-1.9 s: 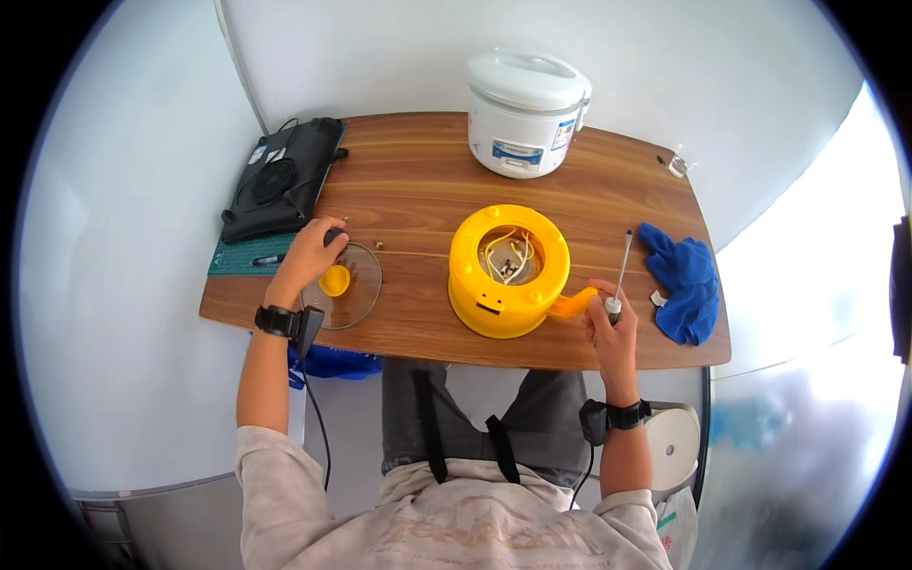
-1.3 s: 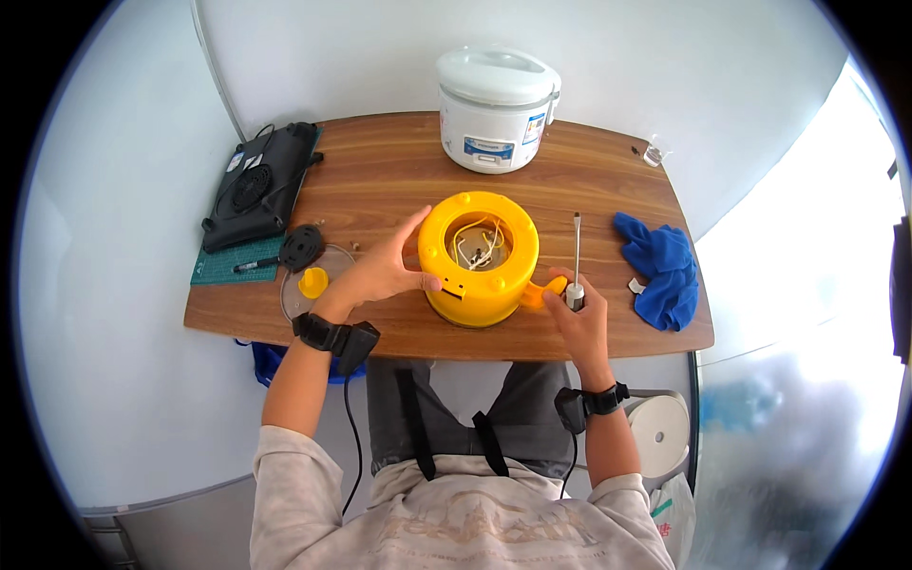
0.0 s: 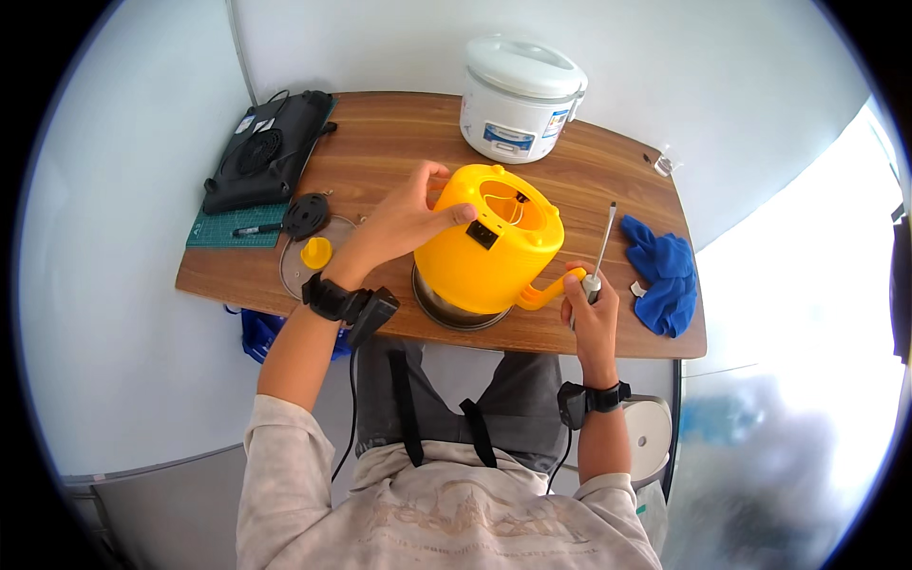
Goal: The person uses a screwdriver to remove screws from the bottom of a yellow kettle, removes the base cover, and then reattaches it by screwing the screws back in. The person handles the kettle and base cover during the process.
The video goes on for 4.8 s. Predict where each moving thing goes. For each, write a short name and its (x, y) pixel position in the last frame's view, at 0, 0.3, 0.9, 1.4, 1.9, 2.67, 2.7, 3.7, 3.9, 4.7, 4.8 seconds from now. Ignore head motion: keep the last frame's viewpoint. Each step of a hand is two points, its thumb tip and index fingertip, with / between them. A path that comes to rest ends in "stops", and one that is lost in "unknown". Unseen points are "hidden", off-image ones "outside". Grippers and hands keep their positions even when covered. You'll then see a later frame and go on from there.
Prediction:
yellow kettle body: (489, 239) (500, 235) (525, 224) (559, 215) (573, 214) (586, 207) (586, 207) (517, 232) (510, 231) (497, 243) (497, 246)
steel inner pot: (453, 309) (453, 309) (457, 277) (475, 254) (488, 245) (494, 239) (494, 239) (453, 267) (446, 273) (502, 234) (503, 235)
gray-handled screwdriver: (593, 281) (599, 286) (610, 283) (613, 285) (611, 289) (610, 292) (610, 292) (613, 289) (608, 291) (587, 293) (589, 292)
left hand: (476, 209)/(446, 177) (459, 176)/(457, 177) (438, 229)/(440, 229) (456, 223)/(461, 205) (472, 218)/(479, 200) (478, 205)/(489, 193) (477, 205)/(488, 193) (444, 221)/(454, 197) (440, 225)/(450, 204) (435, 246)/(441, 249) (433, 248)/(437, 249)
right hand: (566, 274)/(565, 268) (577, 277)/(572, 271) (599, 271)/(586, 265) (606, 271)/(593, 269) (607, 274)/(590, 272) (606, 276)/(590, 275) (606, 276)/(589, 275) (594, 281)/(589, 272) (583, 282)/(585, 272) (558, 292)/(565, 278) (560, 291)/(565, 277)

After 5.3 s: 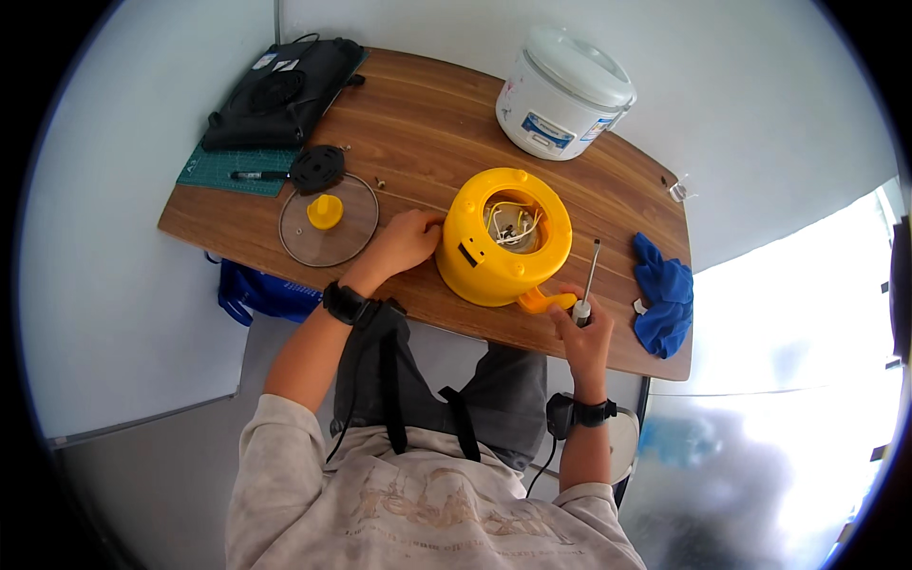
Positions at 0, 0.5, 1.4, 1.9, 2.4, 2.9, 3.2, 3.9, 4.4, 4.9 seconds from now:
round black vented base cover: (318, 170) (318, 170) (319, 168) (322, 166) (326, 148) (519, 215) (524, 235) (528, 235) (525, 235) (536, 224)
gray-handled screwdriver: (583, 306) (572, 316) (581, 327) (577, 327) (574, 324) (569, 323) (567, 321) (567, 322) (564, 318) (584, 295)
left hand: (437, 226)/(444, 220) (418, 233)/(426, 223) (307, 188)/(306, 167) (321, 185)/(322, 171) (332, 176)/(325, 151) (510, 260)/(526, 212) (518, 277)/(528, 234) (520, 271)/(532, 226) (515, 256)/(526, 226) (524, 242)/(536, 216)
right hand: (550, 306)/(558, 293) (538, 314)/(547, 297) (549, 324)/(554, 313) (549, 322)/(555, 309) (549, 320)/(555, 308) (545, 319)/(551, 306) (543, 319)/(549, 304) (542, 318)/(548, 303) (540, 314)/(547, 299) (564, 290)/(571, 278)

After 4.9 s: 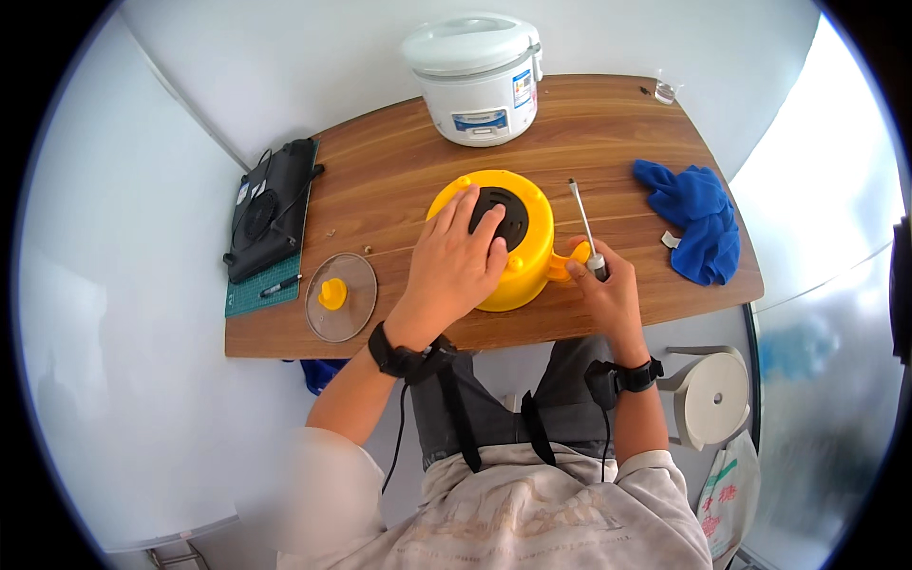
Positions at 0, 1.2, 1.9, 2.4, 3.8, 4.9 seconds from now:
gray-handled screwdriver: (594, 259) (611, 266) (611, 273) (599, 274) (585, 275) (604, 268)
small metal screw: (368, 249) (368, 249) (404, 241) (445, 233) (483, 223) (484, 223)
left hand: (495, 241)/(495, 211) (362, 249)/(360, 235) (377, 249)/(380, 244) (437, 232)/(440, 229) (477, 220)/(477, 216) (478, 220)/(478, 217)
right hand: (569, 264)/(574, 248) (584, 268)/(589, 251) (582, 272)/(587, 255) (572, 275)/(578, 257) (557, 275)/(566, 255) (585, 277)/(611, 245)

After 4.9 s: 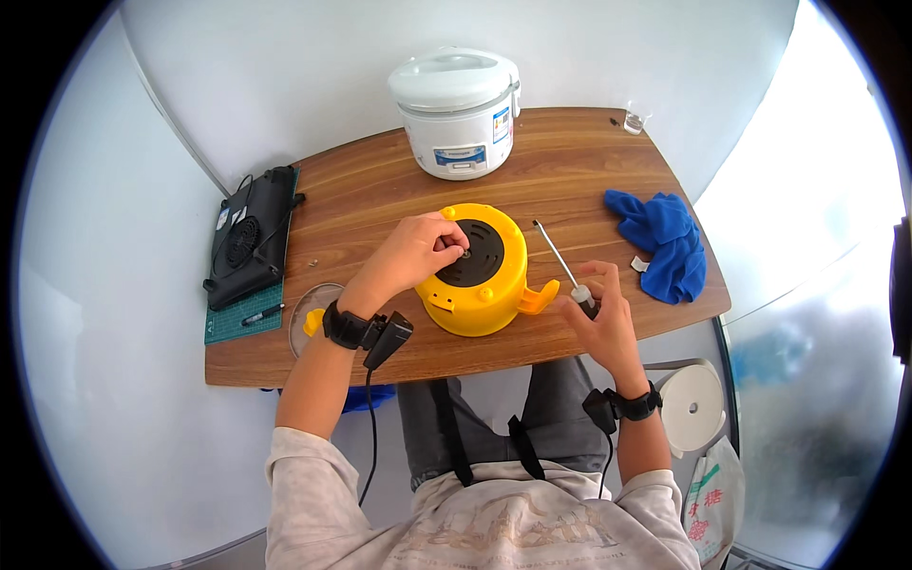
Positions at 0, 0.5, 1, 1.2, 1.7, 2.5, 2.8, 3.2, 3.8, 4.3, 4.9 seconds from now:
gray-handled screwdriver: (580, 292) (577, 269) (536, 215) (512, 212) (491, 207) (466, 201) stops
right hand: (563, 301)/(585, 271) (585, 297)/(590, 262) (557, 212)/(567, 174) (533, 205)/(531, 161) (502, 199)/(501, 155) (475, 185)/(461, 148) (479, 181)/(454, 145) (474, 180)/(453, 139) (446, 186)/(457, 143) (459, 182)/(455, 137) (455, 182)/(470, 142)

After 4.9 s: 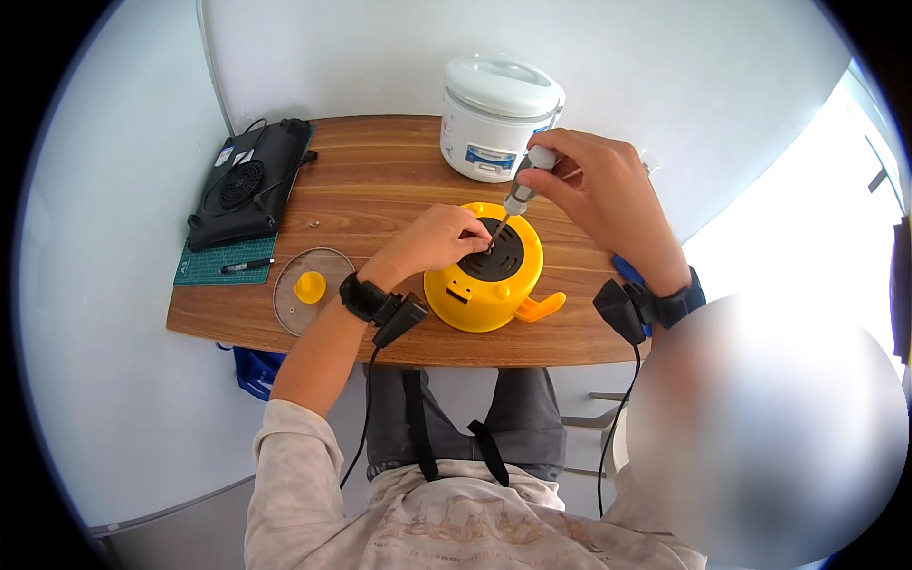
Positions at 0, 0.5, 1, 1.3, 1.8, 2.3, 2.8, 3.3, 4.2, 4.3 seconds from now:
gray-handled screwdriver: (517, 201) (503, 203) (514, 194) (510, 197) (516, 202) (514, 194) (514, 198) (535, 193) (529, 202) (529, 201)
right hand: (520, 182)/(537, 151) (471, 187)/(524, 165) (501, 168)/(520, 148) (533, 166)/(516, 139) (493, 166)/(543, 164) (505, 154)/(534, 149) (527, 158)/(536, 160) (541, 163)/(558, 145) (539, 173)/(552, 155) (539, 172)/(552, 155)

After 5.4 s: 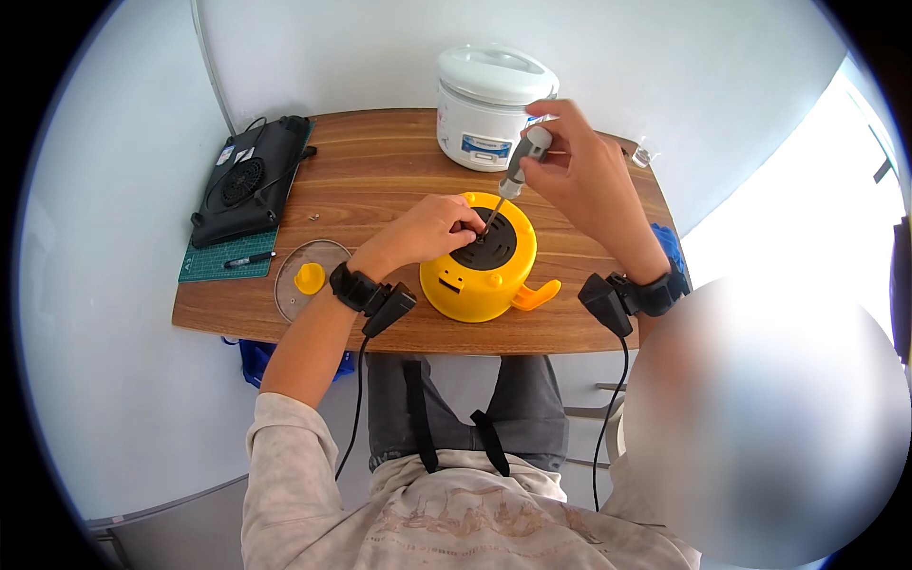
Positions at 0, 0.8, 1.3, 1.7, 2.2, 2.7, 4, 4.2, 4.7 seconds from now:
gray-handled screwdriver: (512, 185) (508, 185) (526, 190) (550, 197) (545, 195) (517, 191) (501, 190) (501, 191) (509, 193)
right hand: (513, 161)/(520, 130) (516, 169)/(519, 123) (543, 180)/(553, 136) (564, 188)/(576, 146) (561, 188)/(572, 147) (530, 183)/(540, 142) (506, 178)/(512, 132) (505, 184)/(514, 134) (507, 193)/(515, 147)

